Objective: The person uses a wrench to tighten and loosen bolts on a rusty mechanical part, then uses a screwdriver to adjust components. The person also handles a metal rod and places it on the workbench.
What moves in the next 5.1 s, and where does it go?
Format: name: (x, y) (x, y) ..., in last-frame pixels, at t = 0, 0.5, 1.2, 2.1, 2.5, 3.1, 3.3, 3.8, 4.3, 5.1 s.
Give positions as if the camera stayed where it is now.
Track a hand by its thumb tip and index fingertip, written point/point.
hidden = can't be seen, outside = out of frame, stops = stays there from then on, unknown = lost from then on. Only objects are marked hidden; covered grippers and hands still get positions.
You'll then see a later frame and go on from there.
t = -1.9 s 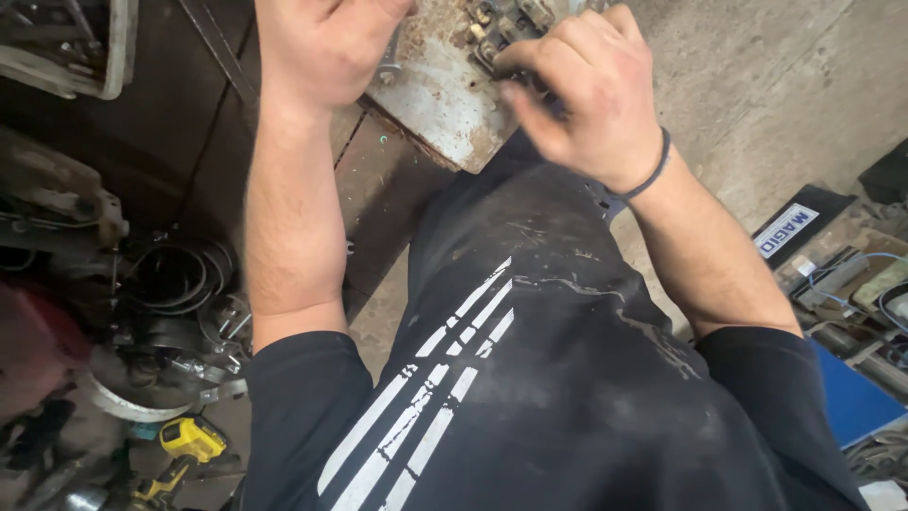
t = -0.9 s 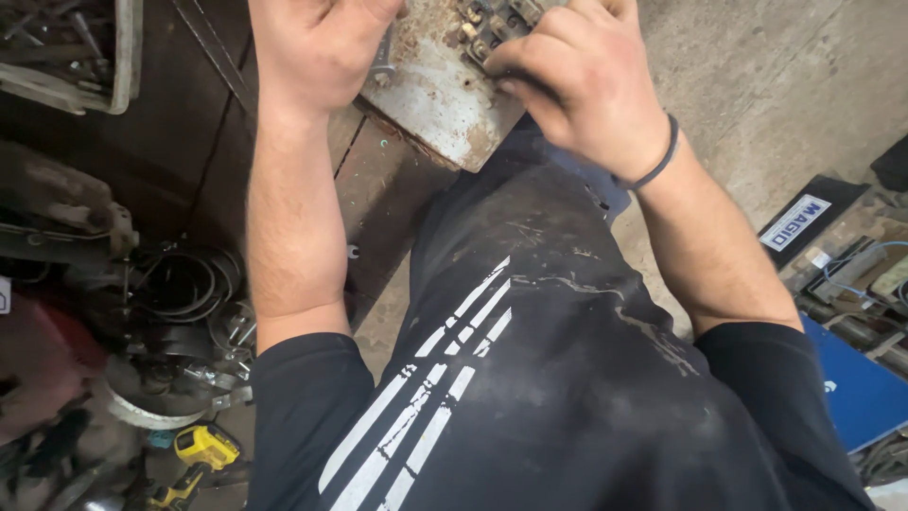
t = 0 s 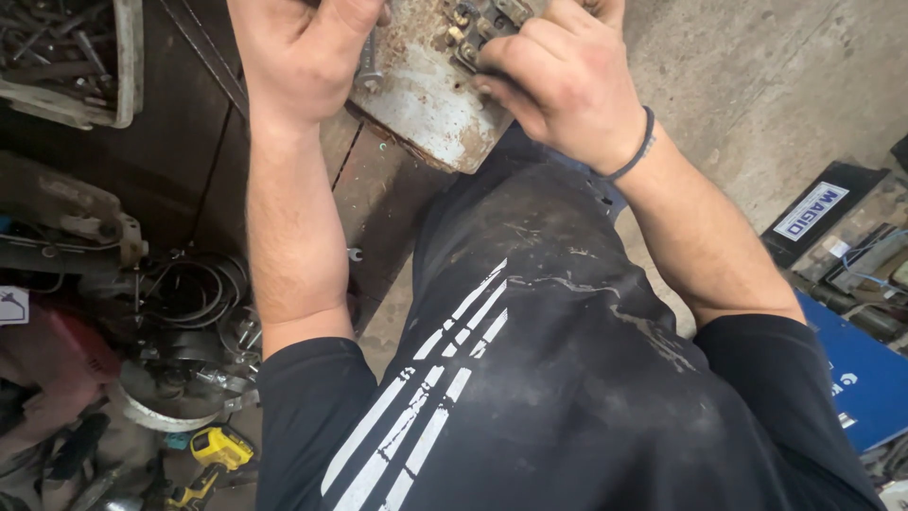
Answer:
silver combination wrench: (370, 54) (369, 50) (374, 54) outside outside outside outside outside outside outside
left hand: outside/(371, 10) outside/(371, 4) outside/(375, 9) outside outside outside outside outside stops
right hand: (497, 81)/(498, 71) (507, 95)/(489, 87) (511, 93)/(500, 75) outside outside (533, 65)/(552, 34) (480, 61)/(497, 26) (500, 71)/(481, 54) (496, 74)/(485, 41) (504, 77)/(487, 28)

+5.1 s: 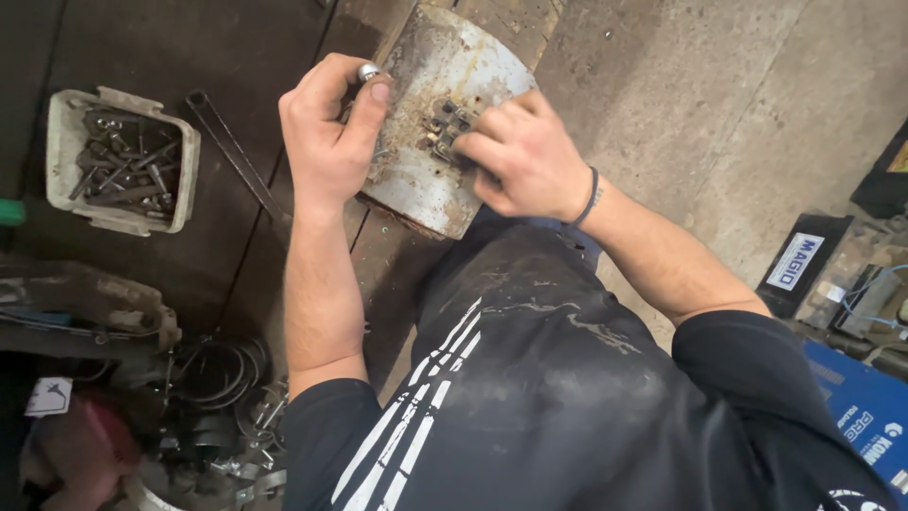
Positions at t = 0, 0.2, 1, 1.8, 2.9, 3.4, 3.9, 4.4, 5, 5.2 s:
silver combination wrench: (360, 81) (364, 81) (363, 83) (366, 87) (367, 92) (363, 95) (331, 78) (316, 51) (326, 47) (326, 49)
left hand: (386, 78)/(376, 77) (388, 82)/(378, 81) (386, 84)/(377, 80) (388, 88)/(380, 88) (387, 92)/(377, 91) (385, 94)/(378, 94) (353, 75)/(351, 75) (334, 51)/(332, 58) (343, 46)/(345, 53) (343, 47)/(345, 54)
right hand: (487, 167)/(466, 138) (490, 158)/(472, 134) (489, 176)/(465, 156) (477, 170)/(471, 137) (470, 169)/(476, 136) (479, 163)/(464, 154) outside (511, 79)/(502, 47) (456, 116)/(461, 96) (453, 113)/(464, 96)

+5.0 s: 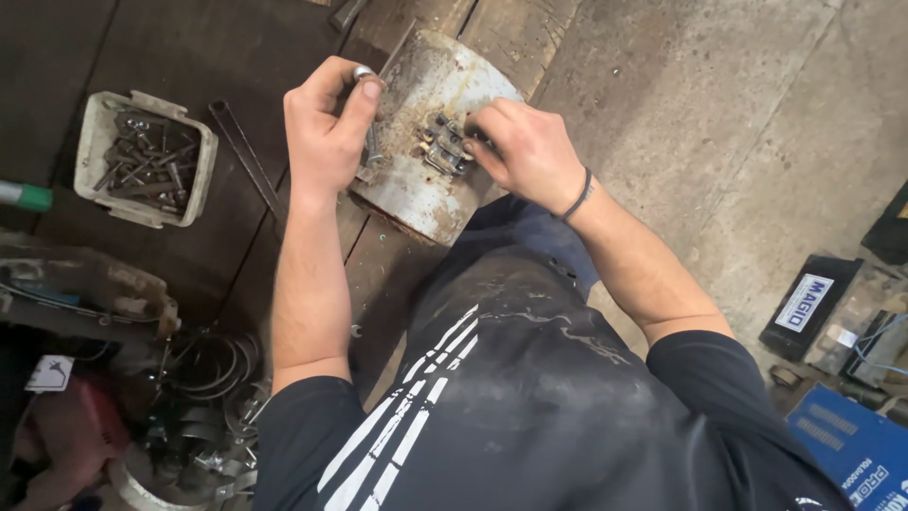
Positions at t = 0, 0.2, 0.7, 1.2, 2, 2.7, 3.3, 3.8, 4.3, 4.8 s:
silver combination wrench: (359, 81) (359, 82) (370, 86) (405, 98) (404, 100) (407, 104) (406, 101) (405, 97) (402, 94) (397, 93)
left hand: (374, 80)/(375, 86) (374, 81)/(375, 87) (385, 85)/(377, 87) (420, 95)/(406, 88) (425, 105)/(415, 94) (421, 110)/(412, 99) (420, 108)/(411, 94) (421, 106)/(414, 93) (419, 102)/(411, 91) (412, 101)/(408, 92)
right hand: (468, 146)/(473, 129) (465, 143)/(475, 129) (468, 142)/(469, 127) (499, 150)/(464, 134) (472, 148)/(478, 134) (469, 156)/(473, 137) (477, 156)/(467, 137) (484, 148)/(469, 131) (468, 147)/(474, 131) (473, 149)/(472, 127)

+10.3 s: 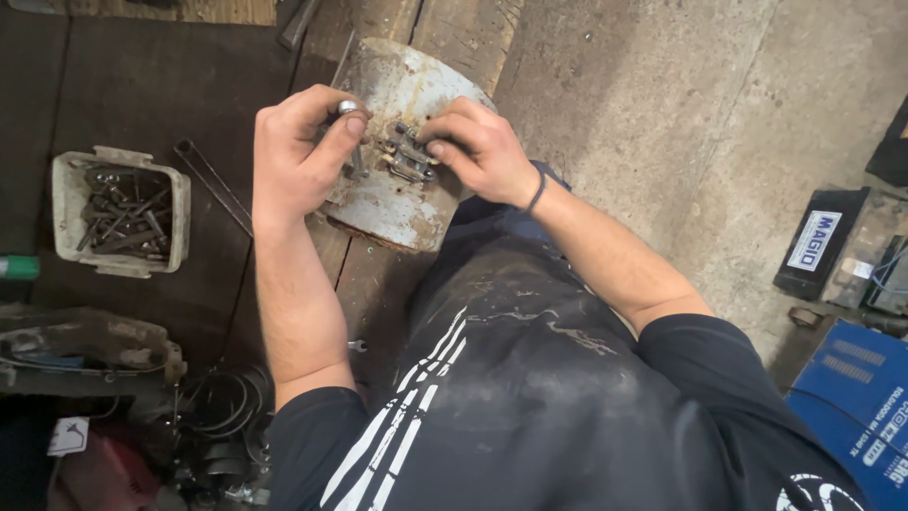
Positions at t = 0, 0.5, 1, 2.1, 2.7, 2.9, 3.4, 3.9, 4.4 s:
silver combination wrench: (346, 112) (347, 116) (345, 116) (350, 127) (348, 134) (346, 138) (346, 163) (512, 172) (490, 139)
left hand: (361, 117)/(359, 112) (360, 120)/(361, 115) (358, 120)/(358, 115) (365, 129)/(365, 125) (360, 136)/(361, 132) (360, 139)/(361, 134) (370, 170)/(364, 159) (455, 209)/(428, 162) (321, 133)/(312, 122)
right hand: (431, 150)/(426, 135) (432, 151)/(427, 138) (422, 166)/(420, 148) (459, 164)/(444, 143) (453, 183)/(450, 163) (457, 172)/(457, 155) (478, 233)/(473, 222) (485, 180)/(484, 173) (471, 149)/(466, 147)

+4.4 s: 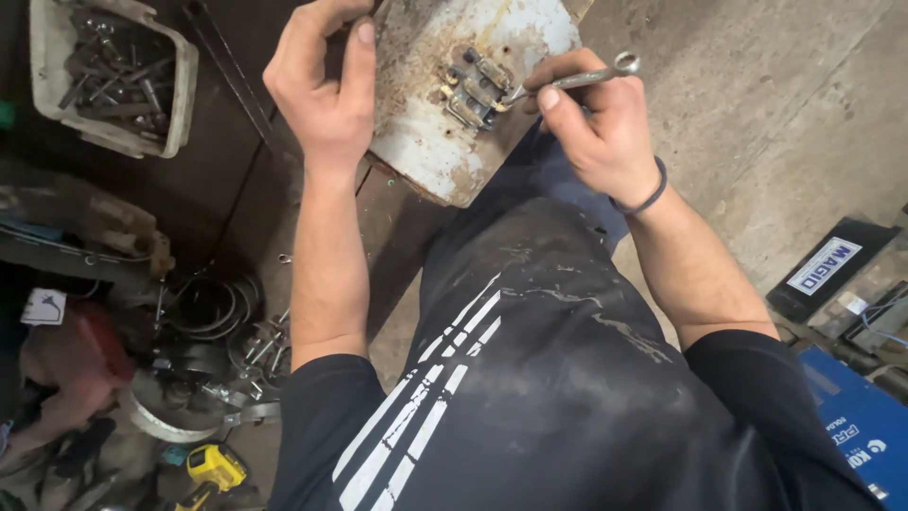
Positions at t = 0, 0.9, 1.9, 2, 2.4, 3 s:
silver combination wrench: (572, 81) (579, 60) (591, 93) (594, 74) (564, 104) (580, 68)
right hand: (546, 89)/(537, 82) (553, 73)/(549, 76) (550, 92)/(555, 84) (558, 76)/(558, 74) (533, 95)/(535, 89) (553, 81)/(548, 80)

